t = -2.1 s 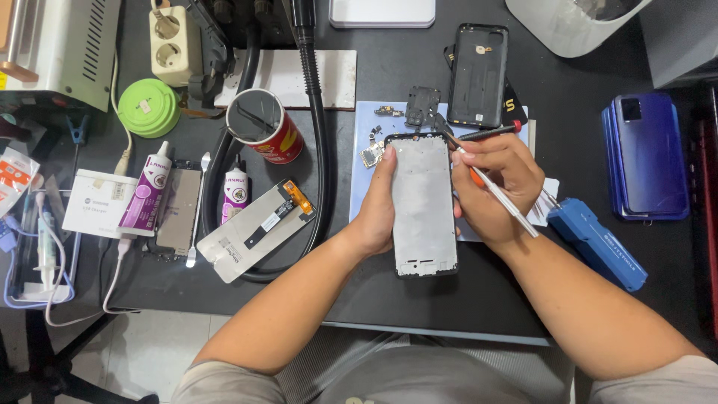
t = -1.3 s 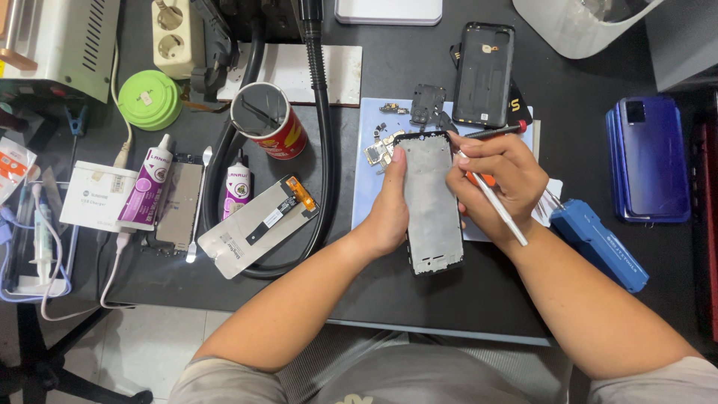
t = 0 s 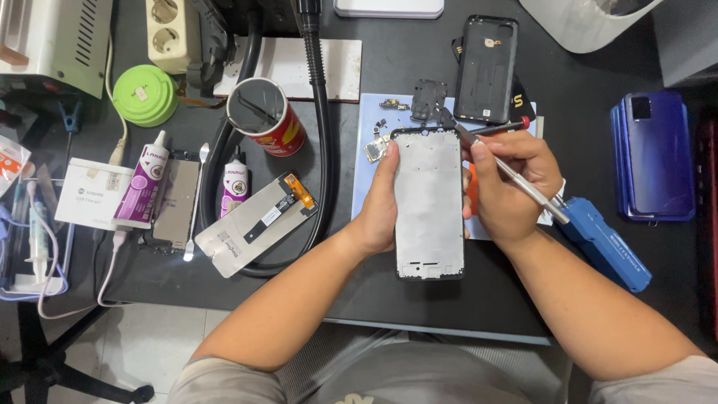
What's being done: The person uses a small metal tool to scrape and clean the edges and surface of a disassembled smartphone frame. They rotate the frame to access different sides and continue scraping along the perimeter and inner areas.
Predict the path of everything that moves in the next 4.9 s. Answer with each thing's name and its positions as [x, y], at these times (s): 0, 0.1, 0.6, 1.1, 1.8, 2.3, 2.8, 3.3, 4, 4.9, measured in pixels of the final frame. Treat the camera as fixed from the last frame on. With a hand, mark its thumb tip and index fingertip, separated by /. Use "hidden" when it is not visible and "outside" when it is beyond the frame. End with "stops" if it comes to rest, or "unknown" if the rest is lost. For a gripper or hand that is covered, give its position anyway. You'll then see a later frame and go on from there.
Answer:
silver metal scraper knife: [507, 169] [506, 168] [529, 167] [499, 161] [491, 156] [480, 155] [483, 159] [490, 159] [493, 165] [507, 158]
left hand: [389, 139]/[464, 158] [389, 137]/[465, 160] [396, 144]/[458, 158] [412, 144]/[457, 177] [405, 143]/[450, 177] [415, 147]/[449, 184] [409, 146]/[457, 170] [408, 144]/[454, 178] [387, 138]/[452, 169] [411, 149]/[451, 183]
right hand: [479, 148]/[493, 146] [481, 148]/[494, 145] [511, 130]/[498, 138] [459, 141]/[492, 162] [455, 147]/[461, 133] [454, 150]/[462, 143] [466, 139]/[466, 152] [458, 139]/[461, 138] [463, 145]/[464, 145] [466, 146]/[490, 159]

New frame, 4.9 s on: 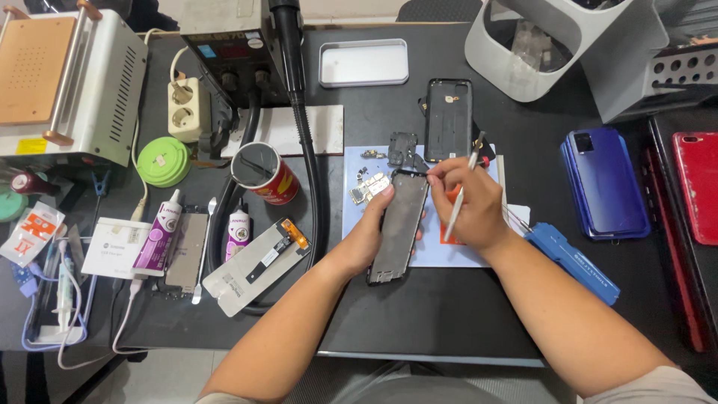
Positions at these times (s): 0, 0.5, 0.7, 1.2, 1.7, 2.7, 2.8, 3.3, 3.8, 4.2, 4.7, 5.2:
gray smartphone frame with black edges: [399, 227] [391, 226] [395, 226] [403, 233] [401, 233] [400, 237] stops
silver metal scraper knife: [464, 185] [471, 184] [475, 180] [466, 208] [462, 213] stops
left hand: [387, 184]/[426, 211] [366, 173]/[427, 190] [370, 176]/[428, 190] [386, 183]/[437, 210] [384, 181]/[437, 208] [386, 181]/[438, 208] [387, 181]/[439, 208] [384, 180]/[439, 206] [386, 181]/[439, 209] [385, 182]/[438, 208] [385, 182]/[438, 209] [390, 185]/[439, 214]
right hand: [431, 178]/[450, 187] [480, 177]/[463, 158] [453, 165]/[458, 161] [430, 194]/[438, 191] [432, 202]/[438, 198] [432, 203]/[438, 198] [433, 202]/[439, 200] [429, 206]/[437, 203] stops

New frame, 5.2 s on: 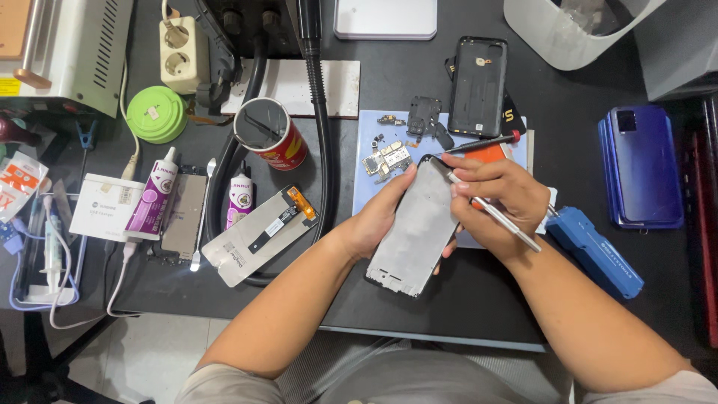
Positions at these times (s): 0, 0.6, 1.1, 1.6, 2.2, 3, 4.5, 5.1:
silver metal scraper knife: [487, 205] [489, 210] [489, 210] [490, 212] [491, 212] [505, 202] [476, 184] [503, 166]
left hand: [411, 164]/[463, 200] [409, 165]/[464, 199] [411, 167]/[463, 205] [412, 168]/[463, 204] [413, 168]/[464, 209] [415, 170]/[467, 212] [427, 177]/[456, 220] [426, 177]/[464, 216]
right hand: [453, 191]/[462, 188] [455, 193]/[463, 191] [458, 189]/[466, 190] [455, 192]/[463, 191] [458, 191]/[464, 191] [510, 213]/[485, 176] [442, 170]/[464, 183] [452, 171]/[489, 175]

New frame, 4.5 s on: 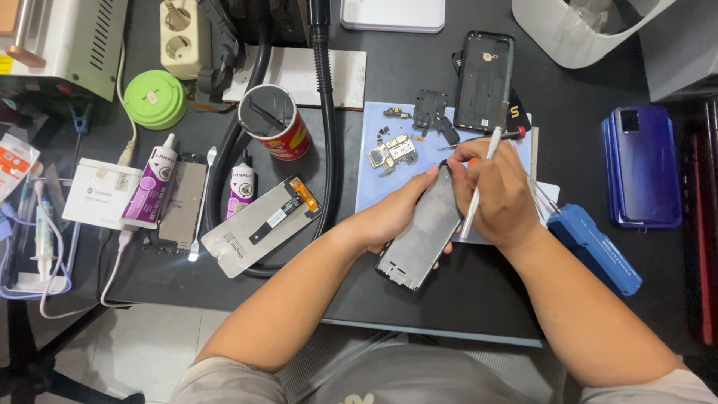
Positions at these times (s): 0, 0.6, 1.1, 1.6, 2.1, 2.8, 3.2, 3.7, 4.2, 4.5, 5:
silver metal scraper knife: [485, 176] [512, 160] [511, 156] [508, 157] [510, 159] [485, 171] [485, 172] [506, 165] [512, 161] stops
right hand: [451, 161]/[473, 175] [459, 163]/[498, 168] [458, 163]/[497, 168] [456, 163]/[494, 167] [454, 170]/[498, 170] [454, 163]/[470, 181] [459, 168]/[470, 180] [481, 155]/[495, 167] [459, 161]/[498, 167] [460, 161]/[498, 175] [456, 159]/[494, 172]

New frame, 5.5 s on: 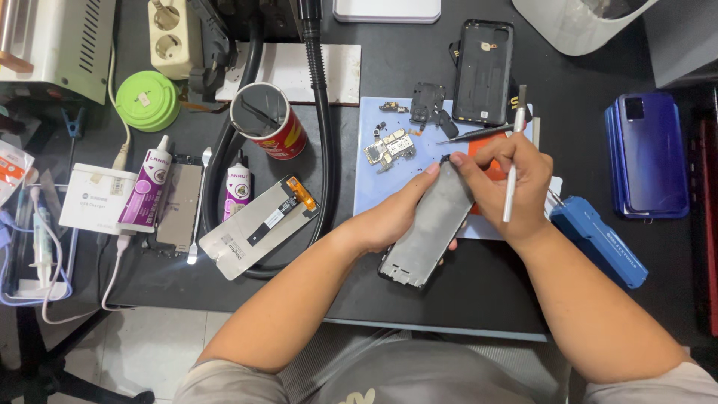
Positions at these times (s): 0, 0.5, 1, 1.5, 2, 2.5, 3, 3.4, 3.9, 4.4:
silver metal scraper knife: [515, 155] [518, 153] [517, 154] [510, 164] [494, 179] [499, 175] [493, 175] [493, 179] [480, 178] [527, 139]
left hand: [434, 166]/[471, 204] [435, 166]/[475, 208] [430, 165]/[468, 203] [435, 166]/[464, 211] [439, 172]/[464, 215] [436, 168]/[464, 209] [433, 167]/[464, 208] [430, 165]/[463, 204] [425, 164]/[461, 199] [417, 157]/[464, 193]
right hand: [457, 157]/[488, 166] [456, 156]/[489, 167] [454, 164]/[497, 165] [460, 156]/[490, 176] [465, 175]/[475, 184] [461, 163]/[478, 182] [458, 164]/[478, 186] [459, 163]/[481, 182] [450, 172]/[475, 188] [486, 136]/[513, 143]

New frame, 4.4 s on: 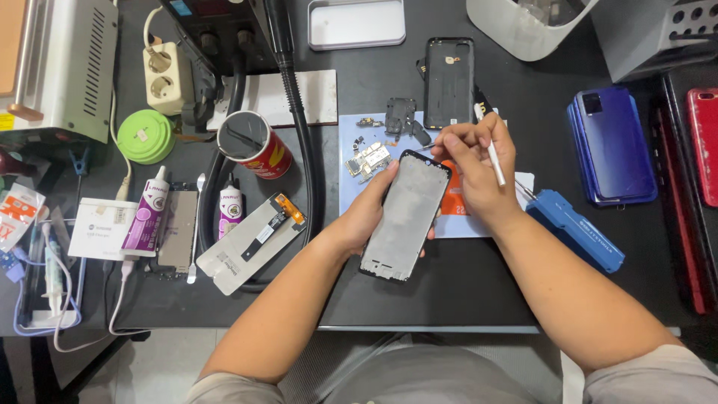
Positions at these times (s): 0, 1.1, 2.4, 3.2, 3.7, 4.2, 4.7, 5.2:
gray smartphone frame with black edges: [406, 217] [403, 217] [409, 232] [380, 170] [402, 211] [398, 210] [394, 208] [393, 207]
silver metal scraper knife: [489, 137] [473, 147] [471, 159] [486, 172] [500, 196] [508, 168] [491, 184] [498, 187]
left hand: [392, 162]/[439, 192] [401, 164]/[438, 200] [413, 178]/[443, 215] [350, 171]/[331, 115] [418, 223]/[439, 195] [414, 229]/[430, 200] [408, 225]/[423, 199] [406, 222]/[424, 195]
right hand: [451, 138]/[477, 142] [427, 157]/[460, 156] [431, 173]/[457, 166] [442, 170]/[476, 174] [464, 182]/[490, 191] [484, 182]/[493, 147] [472, 180]/[458, 172] [459, 187]/[462, 180]

